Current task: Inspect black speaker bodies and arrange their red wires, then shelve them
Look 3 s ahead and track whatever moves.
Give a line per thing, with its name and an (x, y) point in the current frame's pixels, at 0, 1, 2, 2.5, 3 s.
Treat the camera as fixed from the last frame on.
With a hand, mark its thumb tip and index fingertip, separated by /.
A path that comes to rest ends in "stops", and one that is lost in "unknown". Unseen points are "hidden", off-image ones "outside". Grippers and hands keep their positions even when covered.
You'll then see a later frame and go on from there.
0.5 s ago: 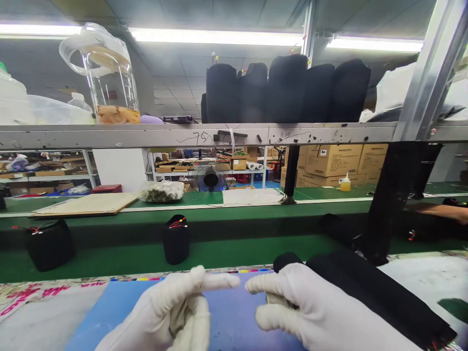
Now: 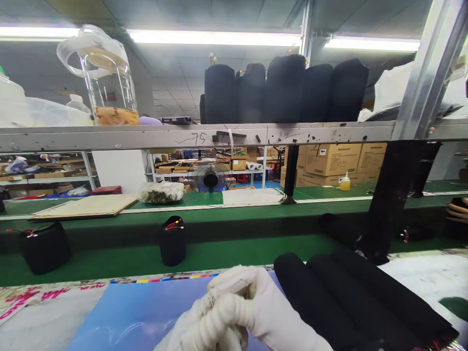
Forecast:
left hand: (229, 294)/(243, 278) (228, 270)/(245, 274) (226, 284)/(224, 283) (224, 275)/(224, 285) (233, 286)/(241, 289)
right hand: (210, 307)/(228, 324) (251, 257)/(234, 250) (217, 309)/(224, 248) (212, 319)/(219, 255) (216, 315)/(221, 262)

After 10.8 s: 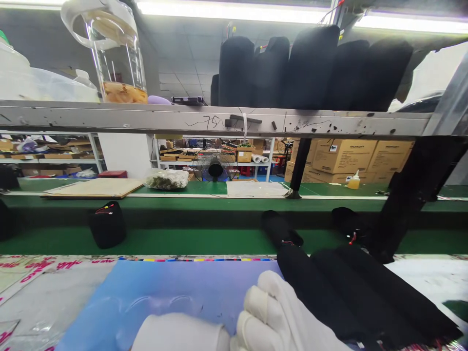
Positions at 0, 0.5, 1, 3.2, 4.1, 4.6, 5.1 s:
black cylindrical speaker body with red wires: (282, 230) (282, 230) (282, 230) (282, 230) (358, 229) (437, 306) (437, 299)
black cylindrical speaker body with red wires: (316, 290) (316, 290) (316, 290) (316, 290) (316, 290) (316, 290) (309, 300)

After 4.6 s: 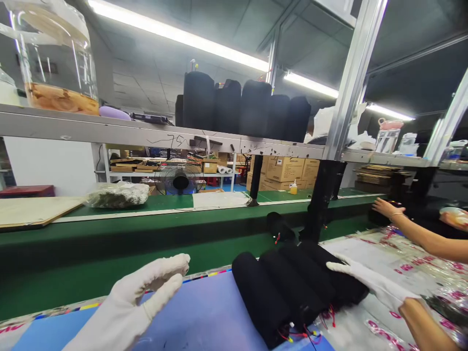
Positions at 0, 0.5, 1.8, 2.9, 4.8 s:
black cylindrical speaker body with red wires: (261, 297) (261, 295) (208, 313) (209, 320) (207, 294)
left hand: (178, 278)/(179, 264) (172, 277)/(176, 261) (180, 291)/(207, 284) (211, 350)/(205, 271) (204, 312)/(189, 248)
right hand: (333, 252)/(325, 251) (224, 298)/(230, 265) outside/(195, 324) (218, 312)/(209, 277) (213, 319)/(221, 255)

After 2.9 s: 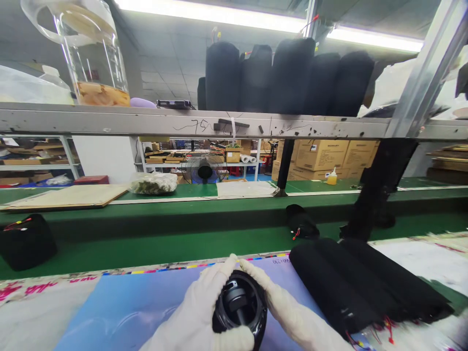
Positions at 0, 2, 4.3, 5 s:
black cylindrical speaker body with red wires: (239, 310) (236, 282) (241, 320) (237, 327)
left hand: (239, 333)/(232, 259) (233, 300)/(216, 235) outside (209, 277)/(214, 281)
right hand: (247, 301)/(236, 265) (242, 306)/(247, 245) unknown

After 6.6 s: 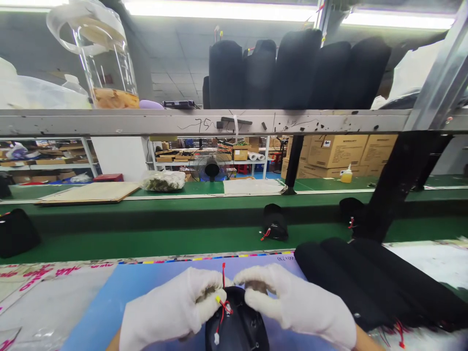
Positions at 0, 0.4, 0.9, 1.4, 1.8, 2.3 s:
black cylindrical speaker body with red wires: (236, 322) (238, 321) (234, 326) (234, 320) (239, 332) (207, 278)
left hand: (223, 299)/(219, 314) (221, 296)/(228, 303) unknown
right hand: (249, 298)/(236, 293) (242, 288)/(238, 296) (236, 288)/(229, 274) outside (255, 336)/(247, 330) (194, 292)/(222, 229)

